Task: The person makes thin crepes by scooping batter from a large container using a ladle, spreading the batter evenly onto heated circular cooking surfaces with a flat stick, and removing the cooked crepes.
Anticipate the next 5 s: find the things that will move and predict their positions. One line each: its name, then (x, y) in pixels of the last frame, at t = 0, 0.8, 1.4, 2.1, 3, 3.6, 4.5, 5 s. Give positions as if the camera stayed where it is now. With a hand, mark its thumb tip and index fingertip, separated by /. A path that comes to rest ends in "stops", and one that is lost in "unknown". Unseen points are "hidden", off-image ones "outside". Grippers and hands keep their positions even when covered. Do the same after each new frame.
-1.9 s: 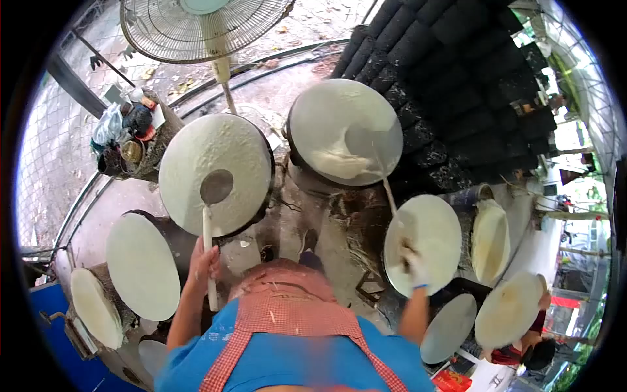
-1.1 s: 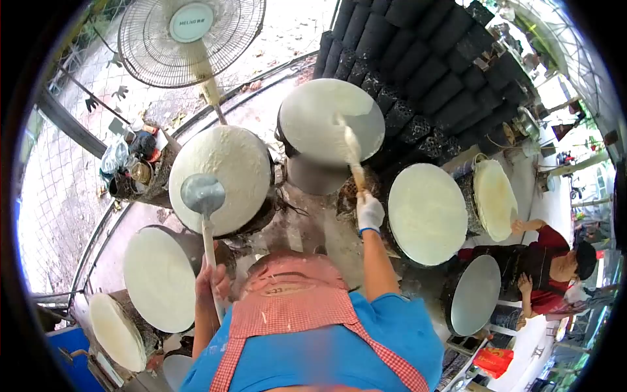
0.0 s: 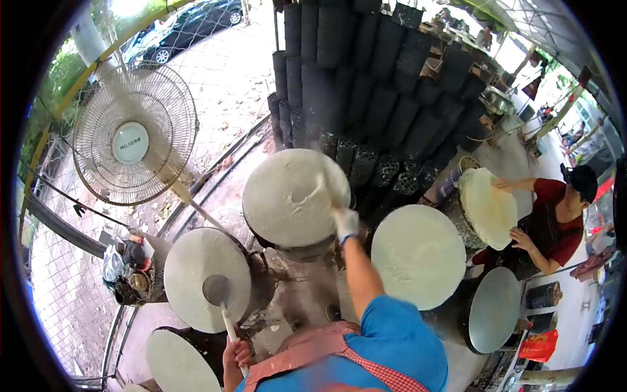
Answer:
metal ladle with pale handle: (225, 316) (229, 296) (273, 232) (242, 348) outside outside hidden outside
flat wooden spreading stick: (331, 201) (319, 211) (319, 242) (259, 299) outside outside outside outside
left hand: (232, 338)/(235, 329) (231, 312)/(233, 307) (282, 237)/(281, 241) (249, 349)/(253, 363) outside outside unknown
right hand: (330, 207)/(332, 209) (336, 225)/(338, 222) (331, 267)/(338, 263) (304, 320)/(301, 307) outside outside outside outside

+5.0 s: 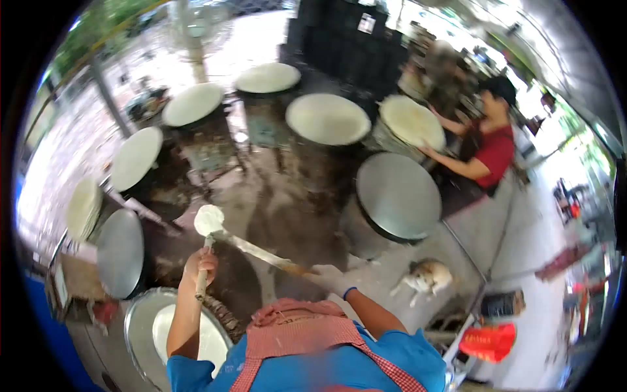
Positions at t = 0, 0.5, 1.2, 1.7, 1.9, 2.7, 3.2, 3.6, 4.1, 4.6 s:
metal ladle with pale handle: (208, 245) (409, 180) (417, 139) (349, 173) (349, 173) (310, 197) (298, 206) (288, 217) (279, 227) (261, 219)
flat wooden spreading stick: (266, 257) (437, 221) (430, 207) (410, 192) (412, 200) (408, 189) (415, 203) (405, 198) (413, 205) (418, 268)
left hand: (206, 246)/(202, 255) (408, 189)/(406, 183) (404, 153)/(412, 136) (328, 190)/(338, 172) (327, 188)/(337, 171) (309, 215)/(305, 208) (301, 222)/(296, 216) (293, 233)/(287, 228) (284, 243)/(279, 238) (262, 231)/(260, 225)
right hand: (305, 276)/(310, 273) (431, 271)/(441, 262) (422, 221)/(416, 223) (406, 212)/(408, 215) (402, 219)/(402, 220) (421, 217)/(417, 219) (428, 217)/(425, 217) (432, 216)/(428, 215) (437, 218)/(431, 217) (436, 301)/(435, 298)

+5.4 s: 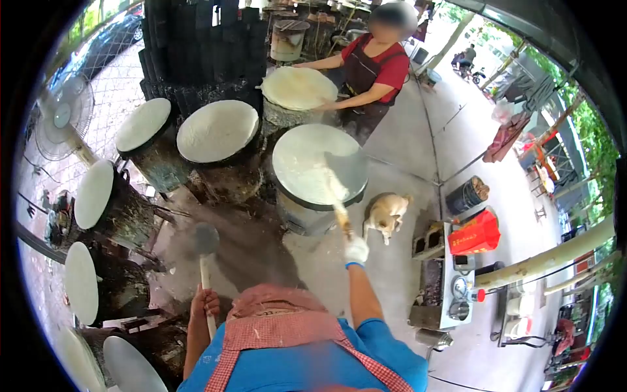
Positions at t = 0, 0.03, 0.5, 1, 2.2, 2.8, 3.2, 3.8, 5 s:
metal ladle with pale handle: (205, 269) (205, 270) (223, 256) (247, 246) (228, 238) (295, 177) (242, 202) (189, 323) outside
flat wooden spreading stick: (339, 206) (343, 201) (348, 194) (335, 221) (346, 179) (332, 201) (282, 181) (150, 253) outside
left hand: (201, 285)/(203, 294) (202, 286)/(204, 295) (220, 275)/(227, 264) (241, 261)/(239, 269) (224, 248)/(222, 256) (299, 183)/(298, 187) (244, 209)/(241, 215) (197, 322)/(203, 326) outside
right hand: (339, 231)/(341, 235) (342, 227)/(345, 230) (347, 213)/(350, 213) (346, 234)/(350, 233) (358, 191)/(361, 193) (343, 228)/(349, 224) (311, 221)/(314, 208) (187, 240)/(186, 237) (182, 377)/(176, 373)

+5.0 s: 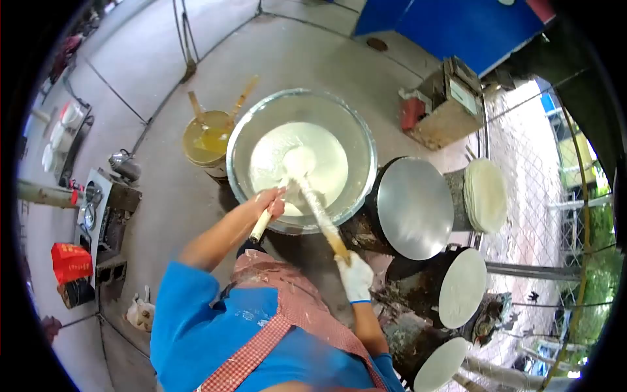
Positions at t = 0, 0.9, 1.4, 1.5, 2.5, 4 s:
metal ladle with pale handle: (280, 188) (301, 126) (413, 220) (420, 207) (377, 196) (342, 241)
flat wooden spreading stick: (321, 216) (360, 180) (428, 278) (443, 275) (448, 227) (449, 219)
left hand: (284, 187)/(284, 192) (286, 146)/(271, 166) (407, 222)/(410, 229) (412, 215)/(413, 219) (358, 214)/(371, 194) (343, 268)/(337, 254)
right hand: (339, 256)/(348, 254) (369, 250)/(372, 242) (417, 322)/(418, 322) (429, 318)/(430, 317) (440, 249)/(438, 247) (452, 235)/(447, 233)

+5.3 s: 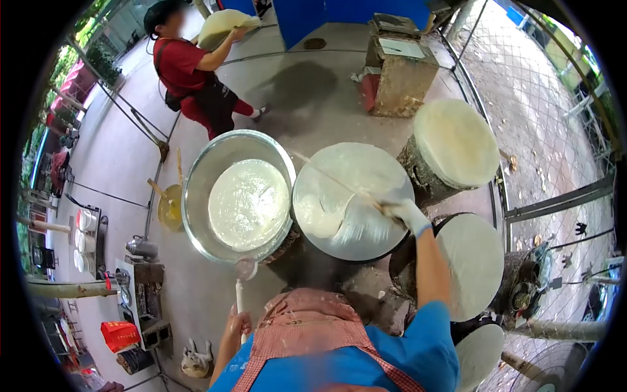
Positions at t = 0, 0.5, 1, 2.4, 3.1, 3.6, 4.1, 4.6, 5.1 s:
metal ladle with pale handle: (240, 292) (224, 288) (209, 300) (249, 292) (238, 289) (236, 280) (283, 229) (276, 267) (322, 342)
flat wooden spreading stick: (348, 186) (394, 286) (337, 288) (357, 265) (392, 250) (388, 230) (395, 245) (332, 284) (378, 346)
left hand: (247, 314)/(243, 306) (224, 305)/(223, 299) (207, 318)/(208, 308) (242, 299)/(238, 309) (234, 300)/(232, 311) (231, 290)/(228, 294) (287, 236)/(282, 239) (269, 274)/(265, 284) (316, 340)/(313, 346)
right hand: (387, 217)/(381, 211) (398, 333)/(401, 324) (325, 314)/(334, 310) (364, 296)/(370, 293) (384, 264)/(382, 260) (388, 250)/(391, 248) (388, 282)/(394, 284) (334, 316)/(344, 312) (359, 380)/(366, 376)

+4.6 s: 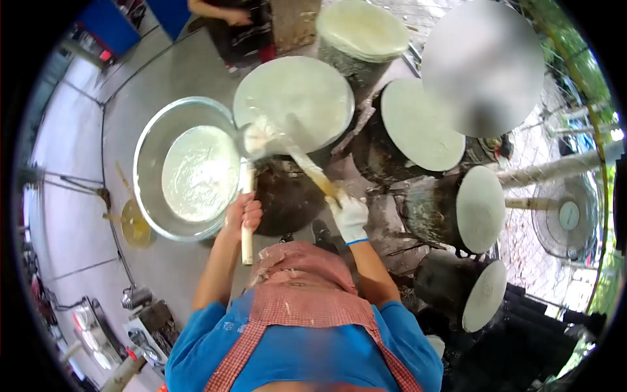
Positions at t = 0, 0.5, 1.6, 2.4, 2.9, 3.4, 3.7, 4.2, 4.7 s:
metal ladle with pale handle: (248, 178) (334, 225) (423, 271) (409, 321) (416, 331) (316, 307) (184, 241) (186, 222) (146, 206)
flat wooden spreading stick: (309, 167) (388, 207) (450, 358) outside outside (429, 298) (253, 192) (193, 211) (190, 204)
thin round crepe: hidden (431, 373) (433, 381) outside outside hidden hidden hidden hidden
left hand: (246, 192)/(246, 202) (327, 228)/(328, 233) (419, 266)/(421, 277) (405, 317)/(407, 324) (413, 328)/(410, 331) (313, 306)/(316, 315) (186, 261)/(190, 245) (190, 218)/(189, 223) (150, 207)/(147, 218)
right hand: (329, 198)/(336, 189) (394, 257)/(397, 251) (418, 378)/(417, 382) outside outside (414, 335)/(416, 330) (290, 238)/(300, 225) (209, 215)/(220, 209) (213, 228)/(227, 219)

